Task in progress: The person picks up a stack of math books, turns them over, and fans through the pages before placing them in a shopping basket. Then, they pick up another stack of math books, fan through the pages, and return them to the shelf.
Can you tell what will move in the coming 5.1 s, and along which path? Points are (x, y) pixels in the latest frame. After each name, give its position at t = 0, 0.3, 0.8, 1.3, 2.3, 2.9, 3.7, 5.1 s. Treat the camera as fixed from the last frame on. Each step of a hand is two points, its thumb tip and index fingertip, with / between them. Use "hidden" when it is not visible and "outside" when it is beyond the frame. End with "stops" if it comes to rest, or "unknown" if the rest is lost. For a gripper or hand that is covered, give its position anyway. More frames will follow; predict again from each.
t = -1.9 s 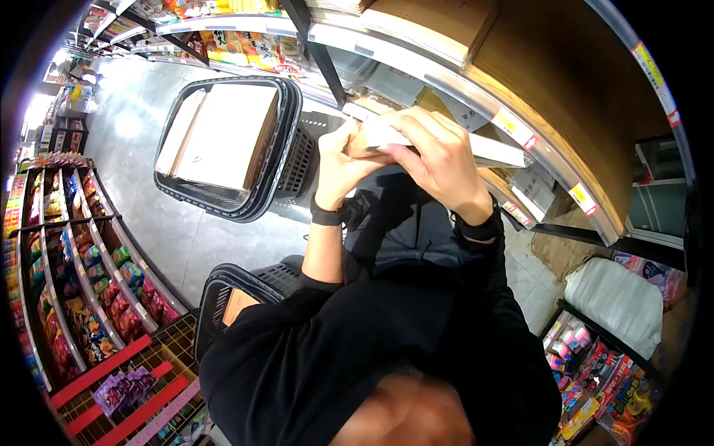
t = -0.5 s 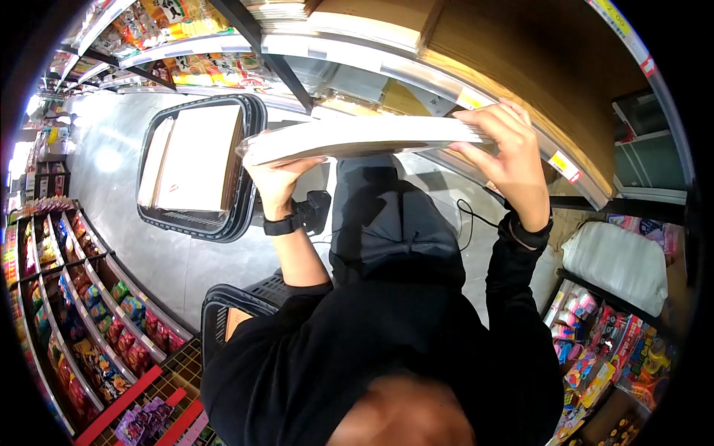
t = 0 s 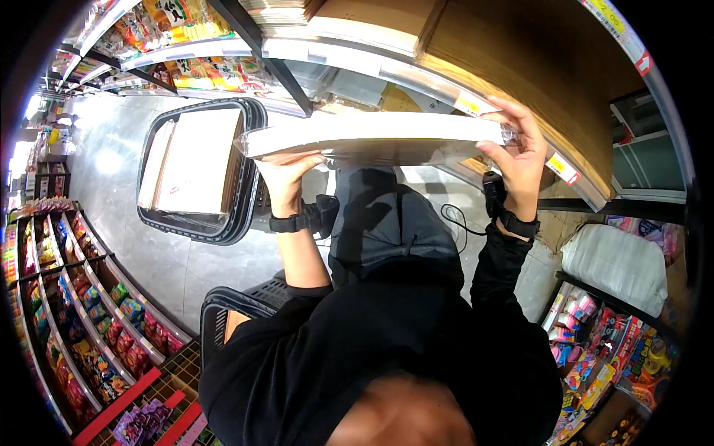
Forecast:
plastic-wrapped stack of tan math books: (377, 137) (376, 126) (390, 133) (388, 137) (383, 160) (379, 137) (383, 147) (357, 136)
left hand: (322, 159)/(302, 139) (310, 155)/(286, 132) (316, 143)/(301, 124) (308, 122)/(313, 117) (371, 165)/(355, 148) (345, 157)/(335, 139) (342, 139)/(331, 126) (325, 154)/(312, 132)
right hand: (476, 142)/(490, 102) (453, 151)/(458, 136) (461, 145)/(463, 132) (456, 139)/(454, 127) (415, 167)/(423, 145) (465, 150)/(479, 104) (449, 182)/(471, 146) (431, 155)/(467, 128)

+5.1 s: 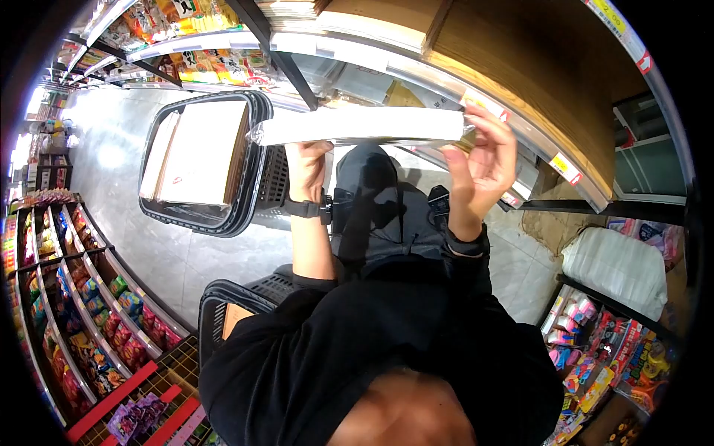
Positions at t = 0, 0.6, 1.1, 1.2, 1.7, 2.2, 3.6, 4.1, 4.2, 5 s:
plastic-wrapped stack of tan math books: (366, 125) (362, 134) (378, 122) (377, 119) (391, 123) (390, 119) (382, 144) (383, 128) (383, 132) (393, 137)
left hand: (331, 145)/(319, 122) (327, 152)/(318, 131) (343, 143)/(329, 125) (347, 142)/(330, 124) (360, 141)/(347, 129) (354, 138)/(341, 123) (354, 147)/(347, 130) (351, 141)/(337, 123) (354, 140)/(338, 118) (359, 136)/(350, 124)
right hand: (440, 143)/(475, 118) (454, 126)/(469, 146) (469, 108)/(488, 132) (435, 111)/(459, 132) (344, 123)/(356, 117) (339, 131)/(354, 123) (429, 160)/(445, 134) (419, 160)/(449, 115) (416, 160)/(449, 121) (455, 141)/(485, 107)

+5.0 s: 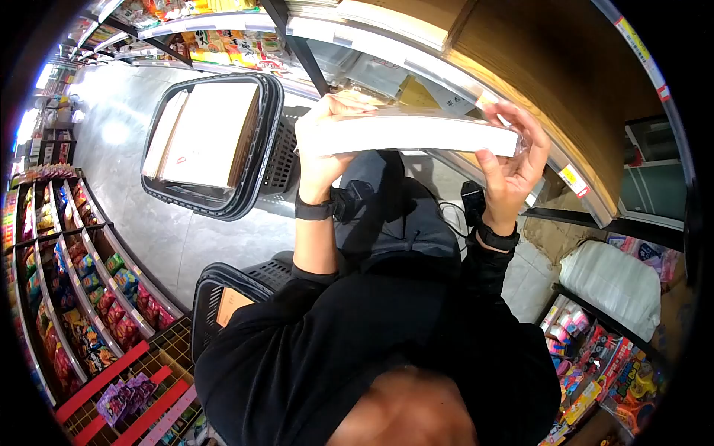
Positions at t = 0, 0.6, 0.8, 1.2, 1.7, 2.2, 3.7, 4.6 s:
plastic-wrapped stack of tan math books: (411, 133) (416, 111) (418, 111) (409, 109) (378, 103) (389, 107) (431, 123) (416, 116)
left hand: (374, 128)/(367, 116) (377, 122)/(362, 108) (372, 121)/(354, 117) (373, 123)/(358, 109) (347, 133)/(338, 110) (328, 131)/(319, 118) (400, 137)/(387, 106) (356, 137)/(344, 104)
right hand: (474, 144)/(507, 114) (384, 154)/(384, 119) (358, 169)/(348, 135) (482, 131)/(486, 132) (472, 131)/(502, 107) (462, 140)/(479, 114) (499, 153)/(518, 138) (481, 144)/(499, 124)

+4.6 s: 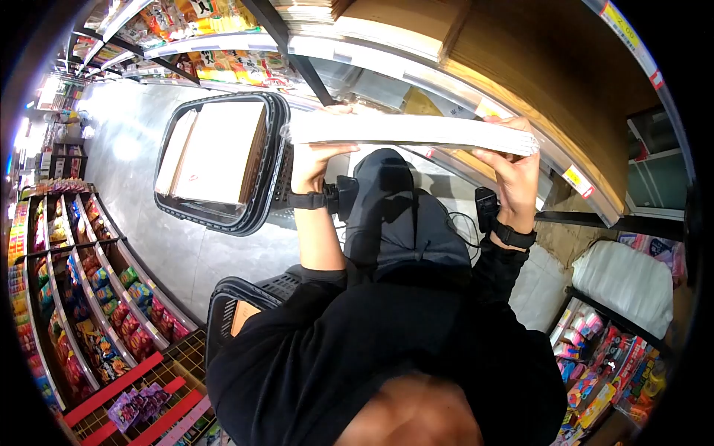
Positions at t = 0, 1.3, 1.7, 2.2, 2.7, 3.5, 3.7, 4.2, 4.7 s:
plastic-wrapped stack of tan math books: (413, 130) (391, 136) (413, 133) (408, 139) (404, 133) (403, 129) (402, 128) (407, 122) (429, 136)
left hand: (358, 153)/(344, 123) (339, 158)/(327, 132) (345, 152)/(324, 115) (333, 164)/(332, 134) (326, 148)/(327, 125) (316, 115)/(308, 112) (314, 116)/(308, 116) (365, 137)/(325, 95) (400, 149)/(356, 122)
right hand: (477, 154)/(494, 132) (455, 149)/(475, 127) (491, 157)/(505, 137) (494, 158)/(506, 136) (490, 150)/(504, 134) (470, 154)/(494, 137) (467, 152)/(489, 136) (478, 151)/(500, 137) (506, 165)/(519, 145)

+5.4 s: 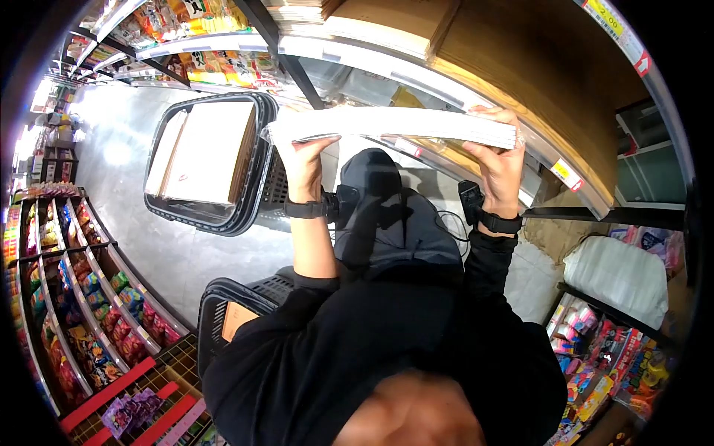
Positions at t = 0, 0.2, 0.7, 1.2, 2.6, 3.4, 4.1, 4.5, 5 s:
plastic-wrapped stack of tan math books: (395, 124) (385, 125) (385, 124) (384, 125) (419, 136) (418, 123) (422, 145) (426, 139) (399, 120)
left hand: (340, 137)/(308, 117) (329, 141)/(298, 124) (332, 142)/(299, 128) (330, 140)/(301, 130) (370, 145)/(336, 127) (362, 128)/(314, 96) (394, 151)/(384, 135) (399, 157)/(390, 144) (366, 140)/(363, 125)
right hand: (461, 146)/(485, 122) (452, 148)/(473, 119) (459, 141)/(474, 107) (474, 127)/(477, 117) (484, 151)/(491, 121) (476, 153)/(485, 133) (450, 155)/(463, 136) (456, 136)/(476, 115) (444, 169)/(465, 134)

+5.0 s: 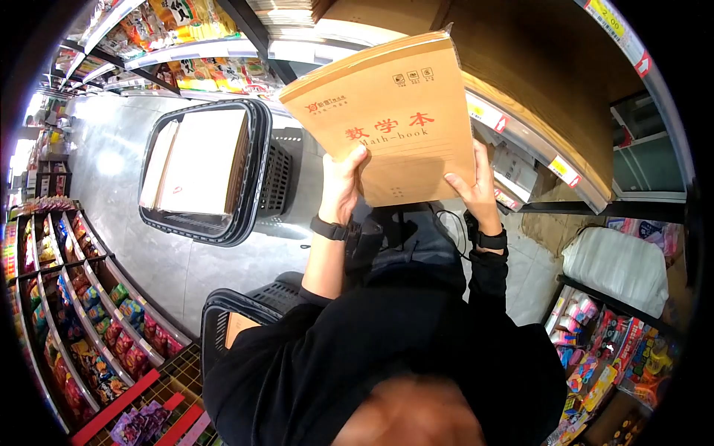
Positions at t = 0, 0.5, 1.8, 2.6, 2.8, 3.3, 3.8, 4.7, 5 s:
plastic-wrapped stack of tan math books: (396, 125) (405, 132) (418, 145) (408, 135) (408, 136) (421, 139) (407, 136) (381, 149) (386, 149)
left hand: (363, 147)/(360, 131) (370, 148)/(372, 134) (358, 155)/(373, 132) (363, 163)/(368, 142) (365, 167)/(368, 144) (381, 176)/(376, 142) (361, 166)/(366, 146) (342, 162)/(361, 145) (349, 158)/(384, 140)
right hand: (444, 173)/(463, 136) (454, 170)/(459, 151) (488, 172)/(478, 145) (463, 197)/(467, 160) (460, 196)/(464, 162) (458, 191)/(464, 156) (456, 191)/(460, 165) (480, 171)/(445, 167) (410, 184)/(392, 202)

